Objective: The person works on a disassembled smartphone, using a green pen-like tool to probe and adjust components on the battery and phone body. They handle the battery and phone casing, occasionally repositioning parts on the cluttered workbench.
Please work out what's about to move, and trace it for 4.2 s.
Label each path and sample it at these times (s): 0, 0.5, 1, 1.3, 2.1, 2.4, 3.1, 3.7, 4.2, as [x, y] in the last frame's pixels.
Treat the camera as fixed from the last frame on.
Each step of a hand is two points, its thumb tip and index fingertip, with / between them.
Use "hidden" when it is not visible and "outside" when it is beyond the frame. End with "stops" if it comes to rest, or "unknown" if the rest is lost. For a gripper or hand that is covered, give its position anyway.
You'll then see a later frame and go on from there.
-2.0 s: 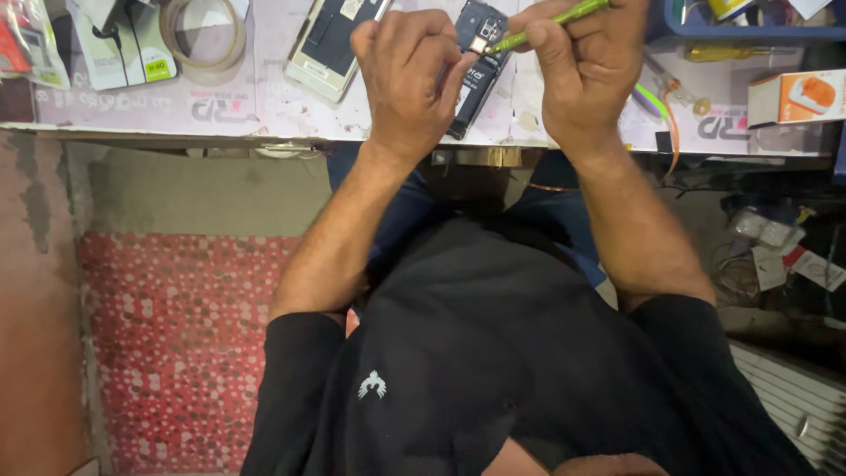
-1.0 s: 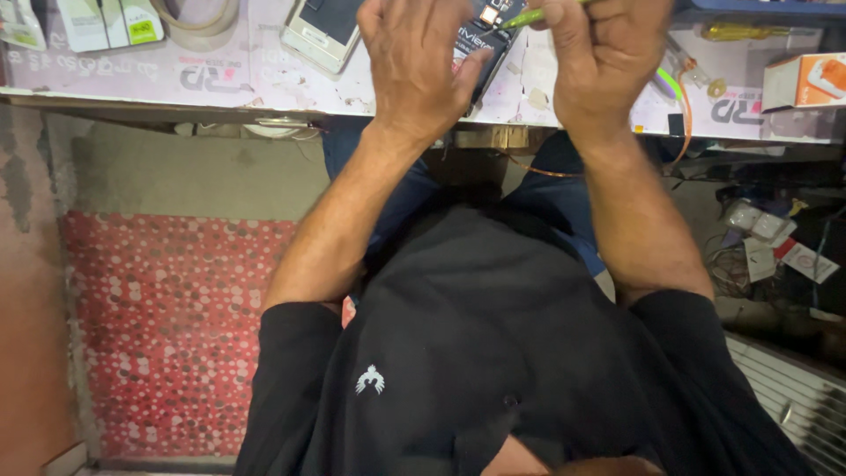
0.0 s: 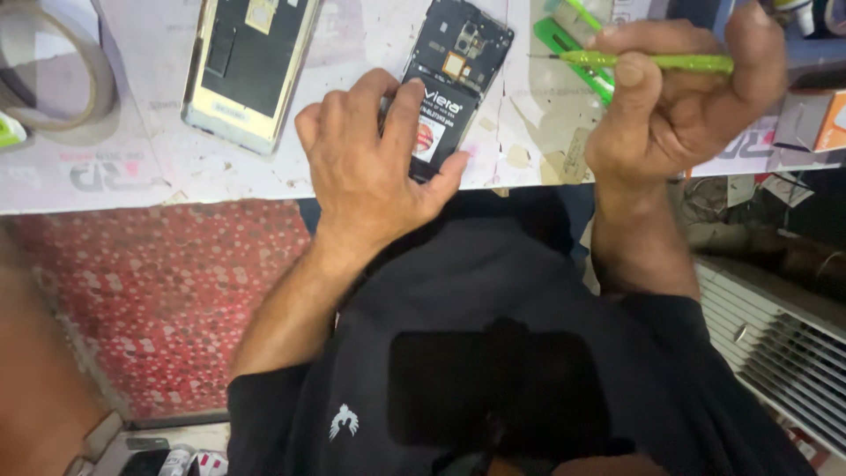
green precision screwdriver: [641, 61] [611, 51] outside outside outside outside outside outside outside
left hand: [459, 157]/[413, 87] [457, 152]/[395, 79] [464, 147]/[399, 82] [465, 148]/[403, 87] [443, 140]/[383, 80] [438, 135]/[377, 74] [436, 140]/[376, 66] [431, 124]/[371, 46] [428, 118]/[368, 38]
right hand: [631, 57]/[753, 22] [602, 57]/outside [572, 16]/outside outside outside outside outside outside outside

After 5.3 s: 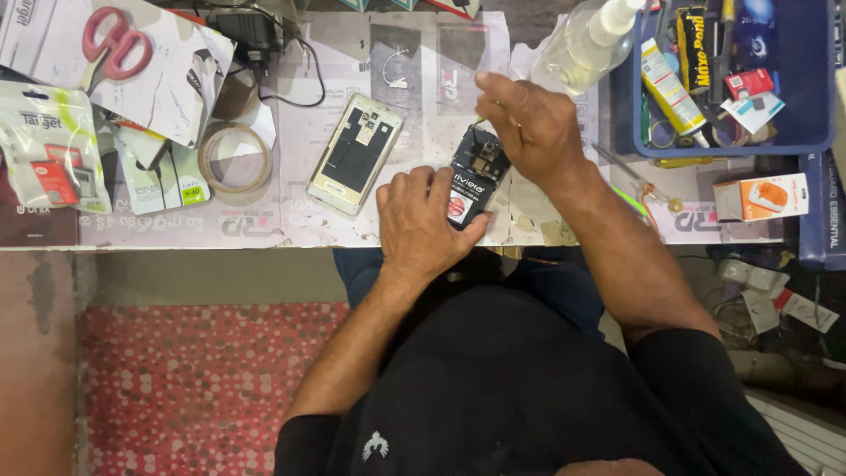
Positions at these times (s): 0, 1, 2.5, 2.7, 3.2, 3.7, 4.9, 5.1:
green precision screwdriver: [481, 120] [485, 116] [484, 119] [483, 118] [482, 120] [497, 100] [738, 288] [792, 330]
right hand: [482, 106]/[484, 75] [495, 98]/[491, 90] [480, 101]/[484, 67] [479, 99]/[486, 64] [479, 101]/[482, 68] [483, 100]/[501, 73] [753, 470]/outside [755, 459]/[760, 468]

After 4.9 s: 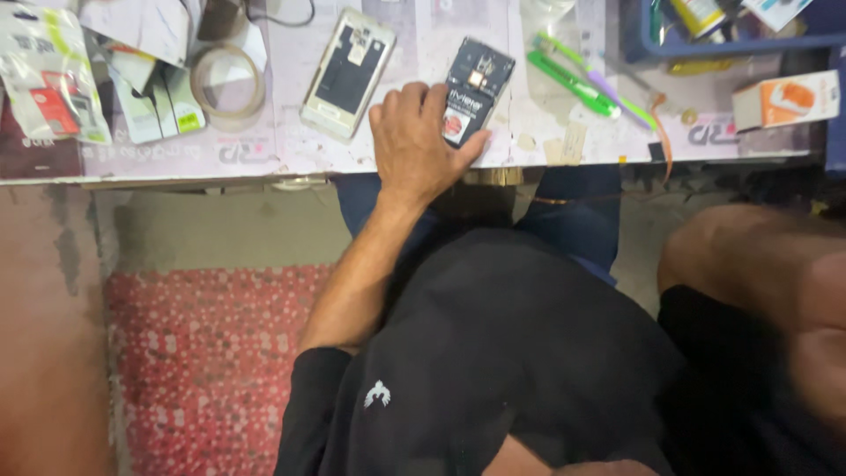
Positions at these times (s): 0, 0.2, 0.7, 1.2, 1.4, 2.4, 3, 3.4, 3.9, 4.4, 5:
green precision screwdriver: [747, 175] [804, 214] [811, 235] [778, 229] [728, 201] [572, 114] [579, 95] [572, 102] [571, 104] [569, 104] [575, 103]
red and black eyeglasses: hidden hidden hidden hidden [681, 378] [488, 85] [500, 90] [488, 95] stops
left hand: [484, 136]/[444, 90] [483, 135]/[445, 90] [482, 135]/[443, 86] [482, 136]/[443, 87] [479, 136]/[441, 91] [465, 140]/[442, 76] [450, 111]/[445, 87] [432, 102]/[432, 94] [432, 100]/[430, 94] [432, 106]/[429, 98] [429, 109]/[432, 100]
right hand: [757, 361]/[763, 369] [760, 351]/[763, 358] [761, 347]/[754, 348] [720, 323]/[740, 332] [751, 351]/[785, 319] [556, 75]/[558, 59] [558, 63]/[557, 49] [544, 71]/[548, 63] [546, 79]/[553, 69] stops

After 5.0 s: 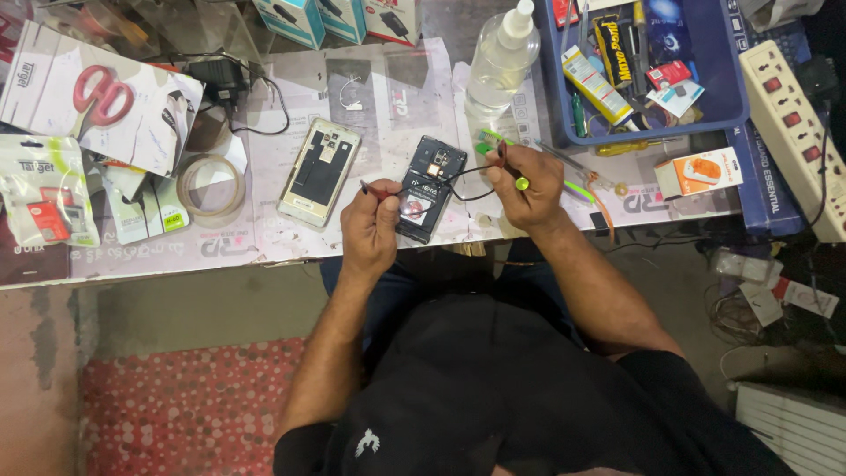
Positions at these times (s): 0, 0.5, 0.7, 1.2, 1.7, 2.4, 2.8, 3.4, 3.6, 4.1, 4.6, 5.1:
green precision screwdriver: [521, 184] [522, 179] [522, 178] [525, 176] [522, 178] [526, 173] [541, 147] [586, 357] [668, 385] [692, 222] [792, 261] hidden
red and black eyeglasses: [444, 185] [446, 182] [446, 182] [447, 180] [445, 182] [446, 180] [457, 153] [426, 399] [463, 444] [649, 364] hidden hidden
left hand: [394, 195]/[397, 187] [395, 193]/[396, 184] [395, 191]/[397, 183] [399, 189]/[398, 181] [396, 190]/[396, 182] [398, 189]/[399, 183] [416, 198]/[401, 173] [416, 201]/[400, 176] [416, 199]/[401, 175] [417, 199]/[402, 177] [415, 202]/[400, 181] outside/[361, 462]
right hand: [491, 167]/[498, 152] [489, 168]/[494, 156] [493, 166]/[495, 156] [494, 161]/[496, 152] [490, 165]/[491, 158] [497, 159]/[497, 151] [513, 130]/[517, 121] [521, 338]/[497, 323] [596, 418]/[540, 352] [730, 258]/[756, 320] [811, 306]/outside unknown

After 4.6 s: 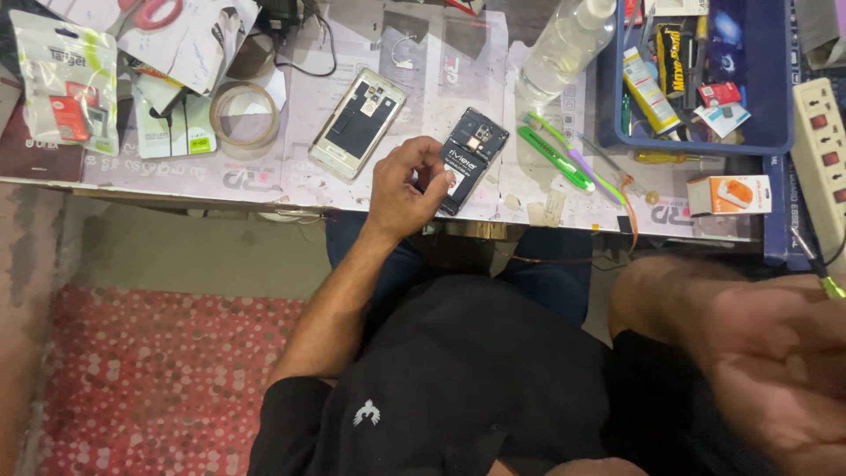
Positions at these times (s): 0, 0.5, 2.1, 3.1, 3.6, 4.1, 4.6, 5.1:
green precision screwdriver: [830, 286] hidden hidden hidden hidden hidden [546, 127] [564, 169]
left hand: [445, 177]/[436, 151] [458, 461]/[431, 384] outside [450, 209]/[440, 160] [485, 213]/[476, 146] [462, 211]/[438, 167] [454, 199]/[422, 211] [401, 210]/[394, 201]

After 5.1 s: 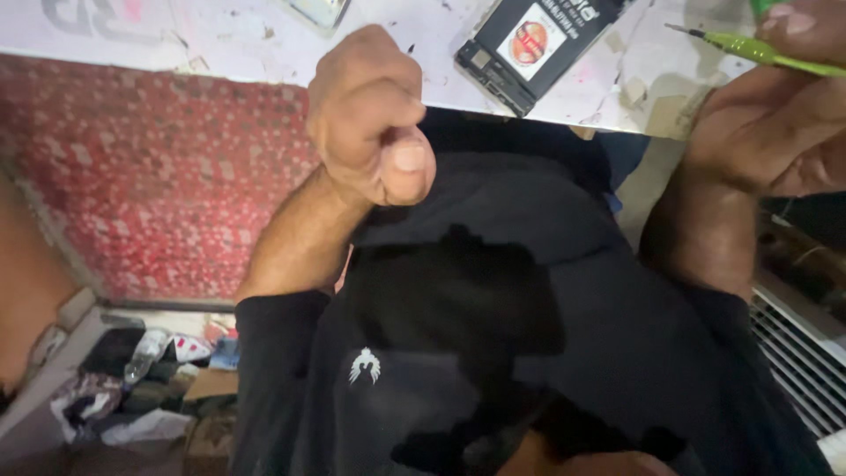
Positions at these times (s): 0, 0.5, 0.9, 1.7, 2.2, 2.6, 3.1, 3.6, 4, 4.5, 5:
green precision screwdriver: [767, 54] [755, 28] [794, 13] outside outside outside outside outside [695, 2] [698, 13] outside
left hand: [428, 140]/[414, 101] [375, 146]/[347, 82] [369, 144]/[348, 73] [532, 158]/[507, 107] [537, 143]/[509, 103] outside outside outside outside outside [528, 4]/outside
right hand: [838, 108]/[788, 44] [802, 51]/[790, 47] [811, 48]/[810, 29] outside outside outside outside outside outside [725, 25]/outside [763, 22]/outside

